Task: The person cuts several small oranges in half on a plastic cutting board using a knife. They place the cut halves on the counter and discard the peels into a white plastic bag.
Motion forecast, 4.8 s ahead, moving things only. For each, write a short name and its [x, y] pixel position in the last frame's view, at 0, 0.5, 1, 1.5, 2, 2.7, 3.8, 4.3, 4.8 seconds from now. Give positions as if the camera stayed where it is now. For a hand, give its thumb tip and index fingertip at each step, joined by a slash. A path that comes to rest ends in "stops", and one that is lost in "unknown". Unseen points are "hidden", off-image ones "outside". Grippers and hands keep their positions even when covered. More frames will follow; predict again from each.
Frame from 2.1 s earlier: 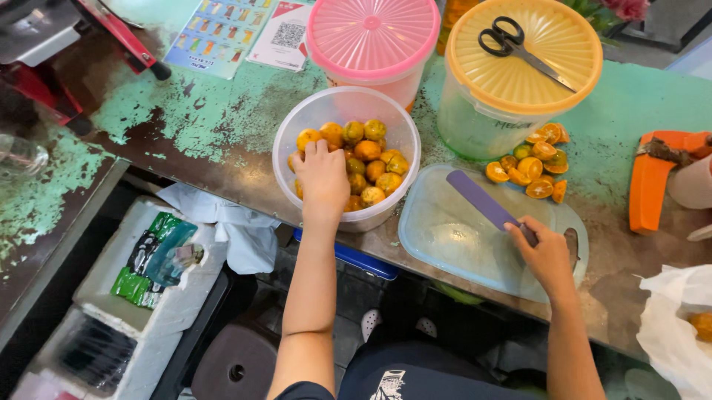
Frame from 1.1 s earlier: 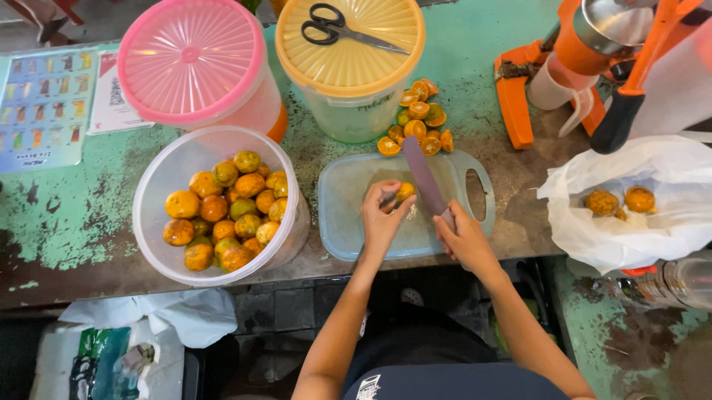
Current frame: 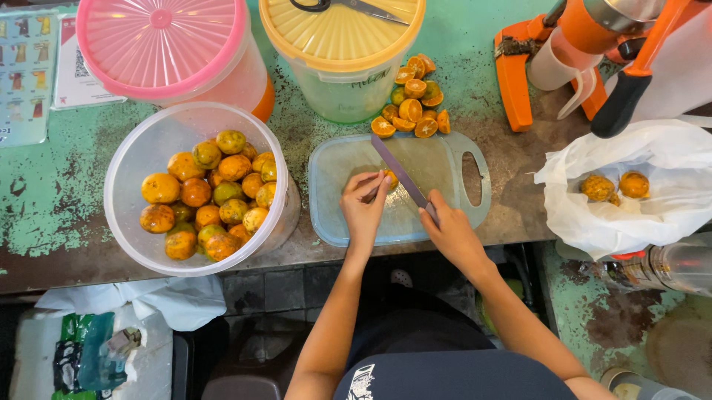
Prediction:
purple knife: [405, 180] [387, 165] [381, 162] [393, 185] [404, 200] [415, 162] [333, 165] [384, 167] [411, 175]
small orange: [388, 179] [386, 181] [387, 182] [392, 182] [391, 176] [407, 148] hidden hidden hidden
small orange: hidden hidden hidden hidden hidden hidden hidden [233, 217] [379, 185]
left hand: [387, 180]/[384, 171] [387, 179]/[384, 172] [386, 181]/[382, 173] [386, 181]/[382, 174] [369, 179]/[365, 166] [330, 195]/[322, 169] [222, 226]/[215, 232] [244, 229]/[213, 193] [386, 186]/[375, 172]
right hand: [421, 210]/[431, 207] [406, 196]/[412, 188] [399, 196]/[405, 190] [409, 218]/[416, 210] [425, 234]/[434, 231] [445, 178]/[454, 171] [356, 200]/[356, 197] [399, 201]/[397, 192] [424, 213]/[426, 219]

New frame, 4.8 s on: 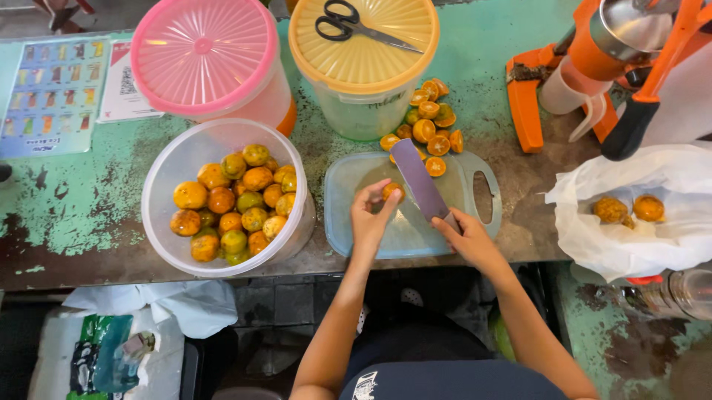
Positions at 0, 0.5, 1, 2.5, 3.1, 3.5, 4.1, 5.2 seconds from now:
purple knife: [423, 186] [418, 196] [411, 194] [390, 177] [428, 172] [408, 194] [450, 153] [470, 147]
small orange: [392, 192] [396, 191] [395, 190] [389, 166] [384, 190] [394, 178] hidden hidden
left hand: [398, 194]/[389, 181] [396, 197]/[388, 182] [396, 192]/[392, 181] [396, 193]/[391, 184] [370, 194]/[355, 175] [352, 202]/[344, 175] [366, 196]/[364, 175] [426, 153]/[398, 136]
right hand: [434, 222]/[436, 228] [429, 227]/[440, 236] [426, 224]/[434, 225] [406, 205]/[414, 204] [443, 203]/[452, 205] [436, 208]/[446, 210] [482, 158]/[489, 157] [504, 153]/[515, 151]

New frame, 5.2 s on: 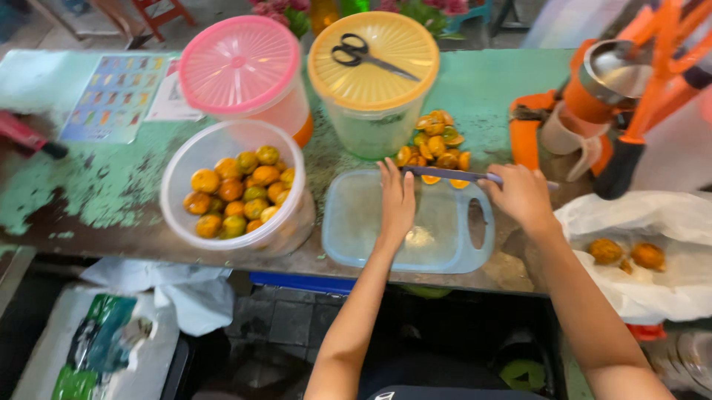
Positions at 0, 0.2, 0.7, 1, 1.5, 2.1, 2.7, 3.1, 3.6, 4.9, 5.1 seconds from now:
purple knife: [451, 174] [449, 185] [396, 205] [374, 222] [380, 212] [396, 216] [416, 227] [414, 225] [416, 223] [396, 204] [401, 215]
small orange: hidden hidden hidden hidden hidden [241, 185] [387, 211] [391, 217] [395, 220] [401, 218] [400, 215]
left hand: [409, 176]/[388, 160] [404, 182]/[389, 166] [244, 200]/[237, 185] [249, 203]/[227, 174] [236, 195]/[205, 181] [258, 190]/[224, 168] [395, 215]/[377, 204] [394, 221]/[390, 203] [391, 217]/[390, 205] stops
right hand: [481, 182]/[492, 182] [473, 197]/[486, 198] [416, 222]/[422, 223] [387, 238]/[387, 239] [393, 236]/[391, 242] [404, 246]/[399, 250] [418, 253]/[420, 262] [418, 256]/[425, 270] [418, 254]/[429, 264] [403, 235]/[413, 236] [407, 251]/[417, 249]

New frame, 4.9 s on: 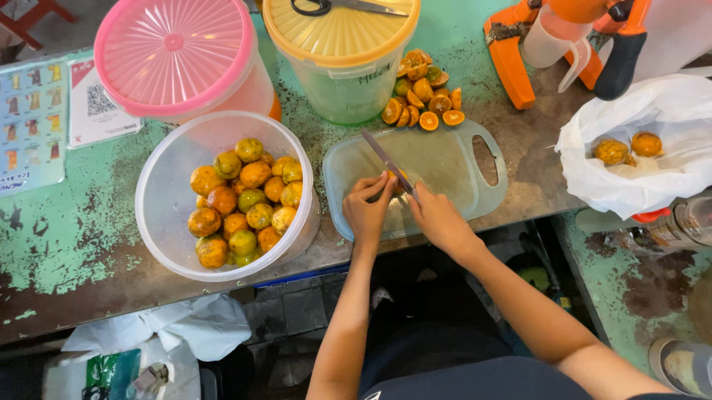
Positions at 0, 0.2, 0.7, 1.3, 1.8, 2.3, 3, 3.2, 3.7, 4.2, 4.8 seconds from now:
purple knife: [392, 167] [400, 177] [402, 188] [389, 203] [412, 136] [389, 161] [375, 168] [385, 162] [421, 156] [420, 166] [413, 170]
small orange: [400, 181] [399, 177] [403, 177] [393, 173] [419, 122] hidden hidden hidden hidden hidden hidden
small orange: hidden hidden hidden hidden hidden hidden hidden [259, 193] [400, 163] [399, 166] [397, 170]
left hand: [392, 178]/[384, 172] [393, 181]/[385, 174] [384, 181]/[379, 171] [327, 194]/[316, 168] [340, 183]/[336, 159] [359, 207]/[366, 188] [273, 217]/[254, 203] [271, 199]/[250, 179] [412, 164]/[405, 143] [401, 171]/[388, 156] [401, 171]/[392, 163]
right hand: [409, 198]/[418, 196] [416, 214]/[425, 208] [421, 218]/[431, 217] [423, 217]/[434, 215] [445, 142]/[451, 133] [416, 172]/[419, 167] [400, 189]/[398, 189] [410, 185]/[410, 185] [440, 188]/[448, 197] [440, 195]/[450, 200] [441, 196]/[449, 198]

